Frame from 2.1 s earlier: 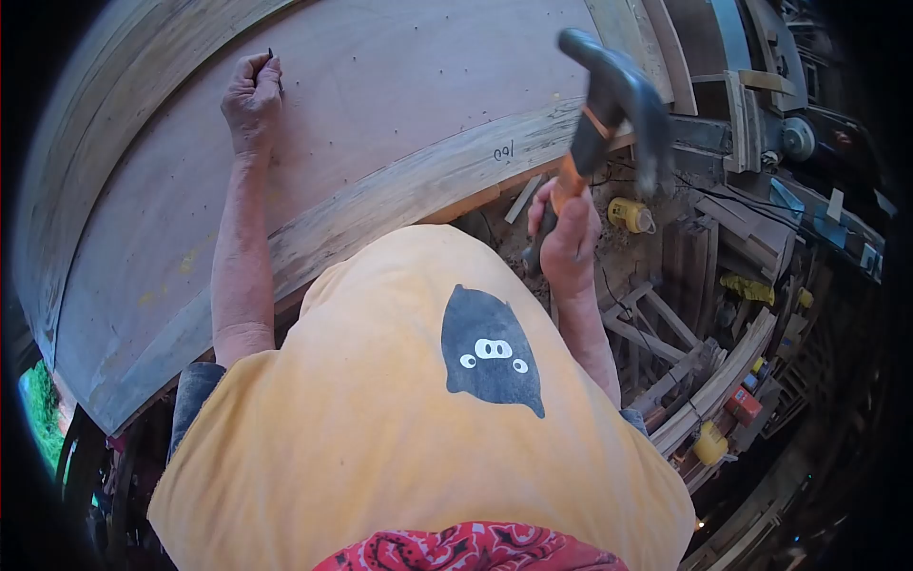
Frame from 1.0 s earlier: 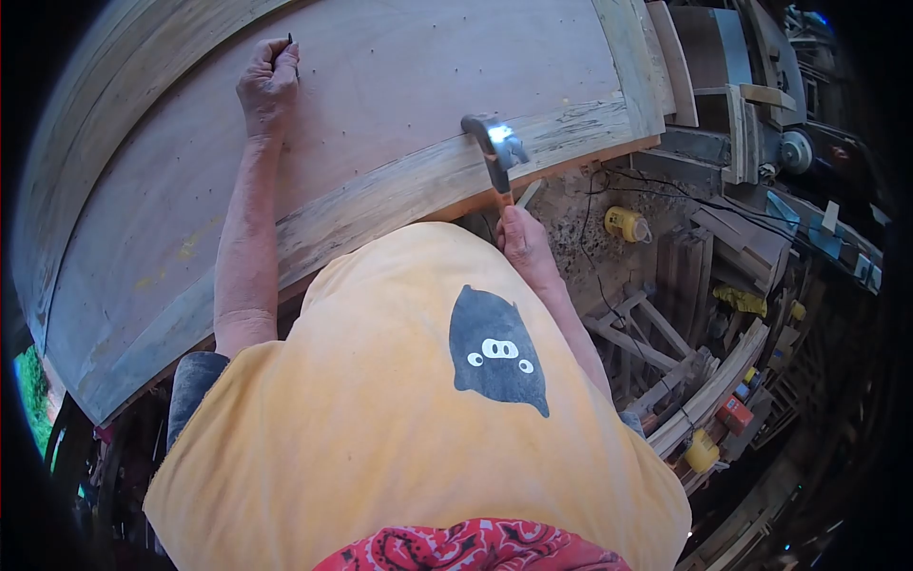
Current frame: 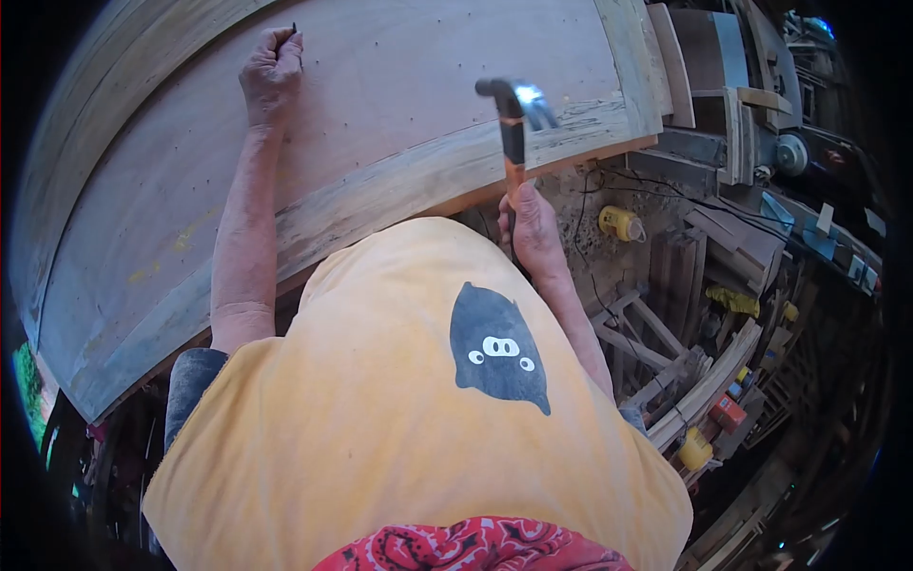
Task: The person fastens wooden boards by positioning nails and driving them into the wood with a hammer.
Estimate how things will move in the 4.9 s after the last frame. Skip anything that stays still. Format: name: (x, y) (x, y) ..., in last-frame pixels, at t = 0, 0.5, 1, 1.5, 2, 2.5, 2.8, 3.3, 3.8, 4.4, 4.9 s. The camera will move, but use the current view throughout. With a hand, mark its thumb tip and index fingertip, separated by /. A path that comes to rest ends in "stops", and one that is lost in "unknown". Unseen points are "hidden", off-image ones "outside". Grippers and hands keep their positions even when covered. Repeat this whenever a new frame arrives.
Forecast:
claw hammer with orange and black handle: (515, 167) (534, 165) (545, 172) (538, 177) (530, 173) (544, 161) (566, 153) (630, 87) (630, 83) (647, 70) (634, 71)
thin dark metal nail punch: (298, 44) (297, 43) (297, 41) (297, 40) (296, 36) (278, 38) (273, 37) (372, 25) outside outside outside
left hand: (300, 38)/(300, 39) (294, 33)/(295, 34) (295, 34)/(295, 35) (296, 33)/(293, 34) (297, 32)/(296, 33) (283, 35)/(285, 34) (281, 37)/(279, 36) (382, 26)/(381, 26) outside outside outside
right hand: (527, 184)/(504, 212) (545, 190)/(514, 207) (548, 200)/(516, 214) (538, 194)/(514, 212) (531, 185)/(521, 209) (549, 183)/(537, 209) (584, 164)/(566, 184) (620, 92)/(620, 101) (622, 95)/(623, 99) (635, 83)/(636, 86) (630, 87)/(629, 88)

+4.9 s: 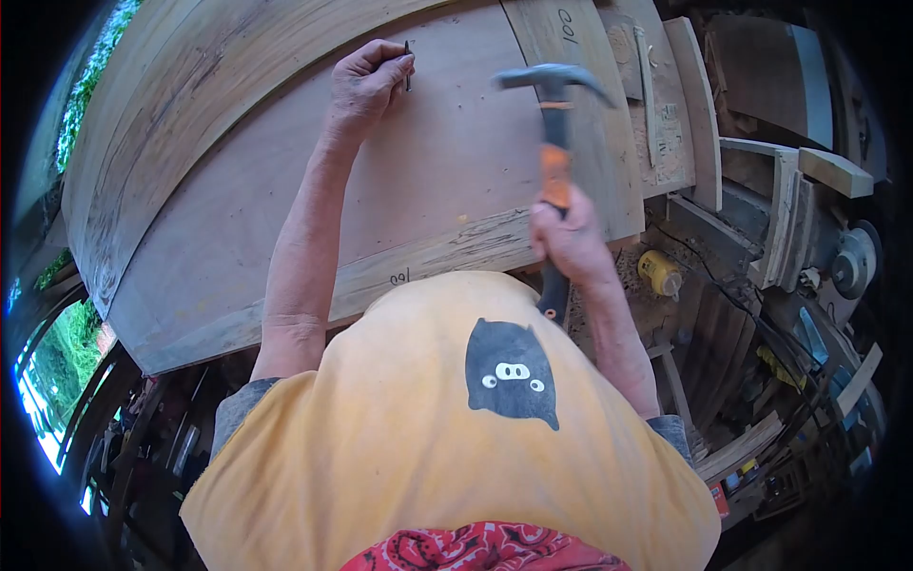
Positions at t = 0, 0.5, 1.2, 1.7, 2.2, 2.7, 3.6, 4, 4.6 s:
claw hammer with orange and black handle: (555, 174) (514, 192) (557, 171) (589, 170) (537, 183) (547, 209) (625, 205) (596, 175) (645, 153)
thin dark metal nail punch: (408, 66) (397, 62) (394, 61) (397, 61) (401, 62) (418, 83) (504, 81) stops
left hand: (408, 58)/(414, 58) (401, 55)/(404, 52) (392, 51)/(398, 49) (395, 53)/(395, 52) (401, 54)/(405, 51) (424, 73)/(425, 72) (507, 83)/(509, 83) (509, 82)/(508, 86) (499, 85)/(504, 91)
right hand: (538, 206)/(540, 205) (499, 227)/(500, 224) (536, 208)/(534, 206) (547, 205)/(549, 204) (520, 219)/(523, 216) (539, 235)/(556, 228) (601, 230)/(599, 220) (587, 194)/(579, 198) (644, 165)/(622, 178)

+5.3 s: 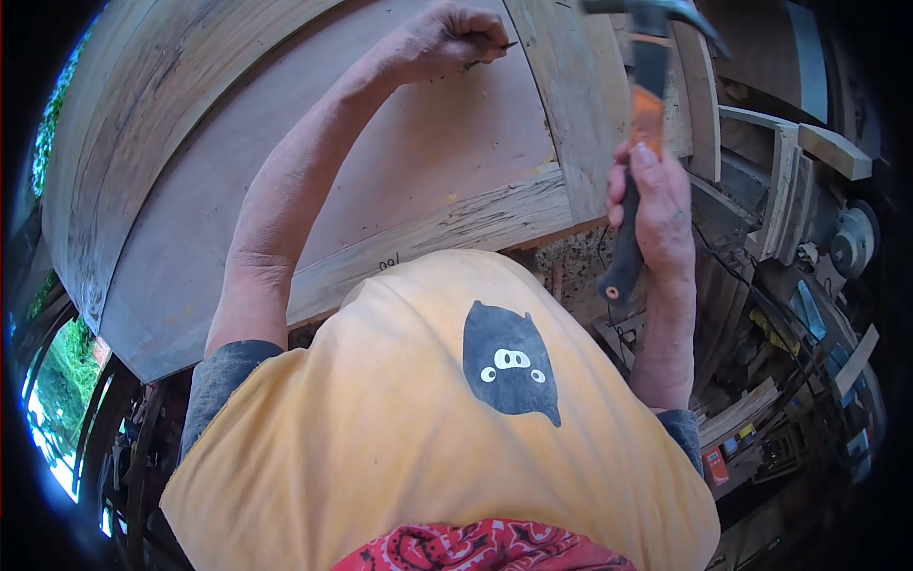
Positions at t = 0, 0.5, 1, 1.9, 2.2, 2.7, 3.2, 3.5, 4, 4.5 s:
claw hammer with orange and black handle: (645, 128) (615, 135) (544, 154) (578, 145) (533, 147) (530, 163) (585, 145) (526, 136) (519, 186) (526, 223)
thin dark metal nail punch: (492, 54) (493, 54) (432, 44) (386, 34) (373, 32) (375, 29) (372, 29) (371, 27) (417, 57) (463, 63)
left hand: (490, 57)/(494, 59) (490, 55)/(491, 57) (432, 38)/(434, 39) (388, 24)/(394, 14) (371, 21)/(378, 10) (375, 20)/(381, 11) (376, 16)/(382, 9) (378, 17)/(383, 12) (421, 52)/(429, 49) (449, 71)/(456, 63)
right hand: (640, 143)/(619, 161) (602, 155)/(588, 172) (544, 172)/(533, 189) (545, 175)/(557, 175) (535, 171)/(537, 192) (523, 200)/(522, 202) (534, 188)/(538, 173) (532, 186)/(525, 173) (520, 213)/(526, 228) (511, 248)/(522, 241)

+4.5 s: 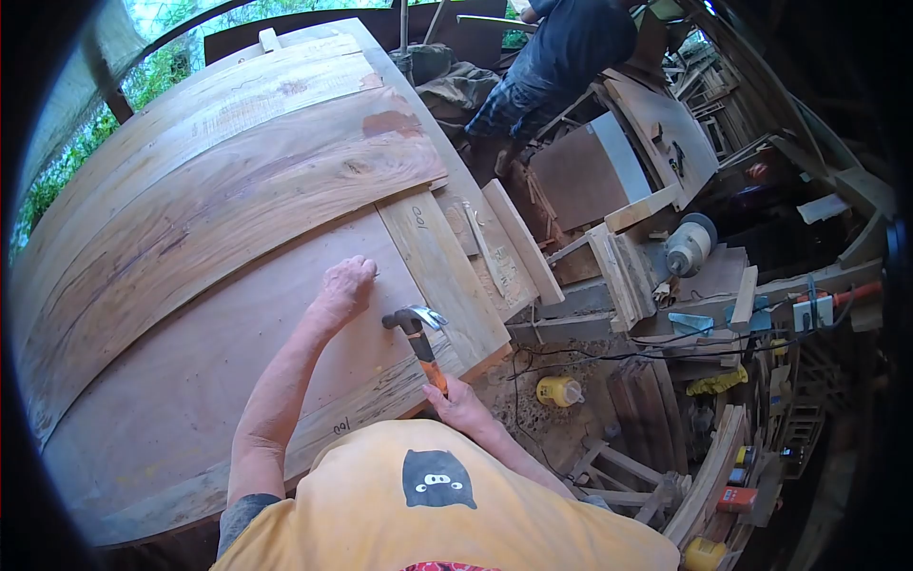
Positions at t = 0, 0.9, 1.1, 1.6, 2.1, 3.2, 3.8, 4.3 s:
claw hammer with orange and black handle: (431, 371) (433, 350) (425, 350) (426, 334) (428, 328) (411, 316) (415, 332) (403, 347)
thin dark metal nail punch: (372, 276) (362, 307) (357, 304) (355, 304) (365, 318) (361, 346) (301, 350) (233, 333)
left hand: (365, 281)/(368, 276) (357, 321)/(362, 298) (358, 313)/(358, 299) (357, 309)/(352, 311) (356, 324)/(357, 323) (360, 350)/(355, 348) (303, 352)/(302, 349) (236, 334)/(233, 330)
right hand: (426, 388)/(433, 387) (436, 369)/(434, 374) (430, 367)/(427, 382) (425, 355)/(427, 364) (431, 346)/(435, 357) (411, 332)/(421, 345) (413, 346)/(424, 354) (388, 366)/(400, 369)

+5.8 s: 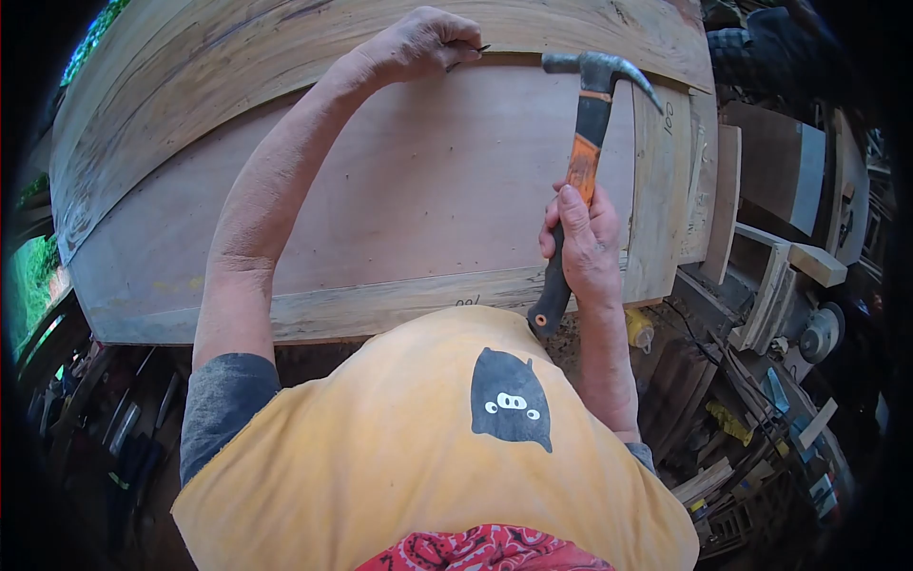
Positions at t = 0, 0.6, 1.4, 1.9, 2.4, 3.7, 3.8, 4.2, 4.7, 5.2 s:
claw hammer with orange and black handle: (582, 171) (610, 145) (597, 142) (573, 127) (603, 122) (497, 105) (516, 110) (512, 109) (510, 140) (526, 144)
thin dark metal nail punch: (469, 57) (480, 57) (463, 55) (468, 56) (467, 56) hidden hidden hidden (311, 56) (325, 49)
left hand: (470, 55)/(465, 53) (462, 59)/(466, 54) (468, 53)/(461, 54) (470, 55)/(460, 51) (465, 55)/(460, 54) (291, 37)/(295, 39) (291, 35)/(295, 37) (293, 33)/(298, 38) (294, 33)/(300, 40) (336, 44)/(337, 45)
right hand: (568, 185)/(557, 195) (603, 149)/(580, 161) (589, 151)/(569, 166) (563, 139)/(552, 158) (594, 135)/(580, 154) (491, 132)/(497, 161) (513, 137)/(504, 169) (508, 129)/(506, 167) (500, 143)/(524, 161) (510, 144)/(533, 165)

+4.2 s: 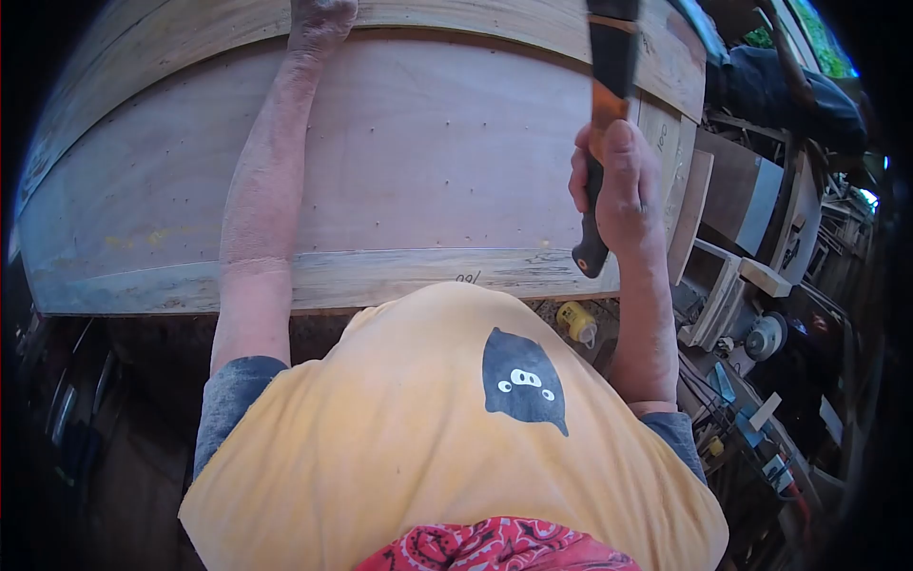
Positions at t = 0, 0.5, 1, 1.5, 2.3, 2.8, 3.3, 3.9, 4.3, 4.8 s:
claw hammer with orange and black handle: (609, 107) (549, 129) (555, 136) (541, 148) (590, 133) (573, 117) (600, 110) (579, 110) (566, 110) (584, 112)
thin dark metal nail punch: hidden outside outside (460, 63) (477, 31) stops
left hand: outside outside outside (446, 59)/(457, 52) (467, 26)/(476, 26) (477, 37)/(481, 33) (482, 36)/(482, 32) (479, 30)/(478, 25) stops
right hand: (616, 123)/(578, 152) (545, 130)/(552, 151) (545, 133)/(553, 156) (538, 153)/(537, 175) (594, 137)/(563, 151) (581, 126)/(554, 146) (601, 115)/(569, 132) (584, 117)/(558, 141) (573, 115)/(546, 139) (590, 116)/(562, 142)

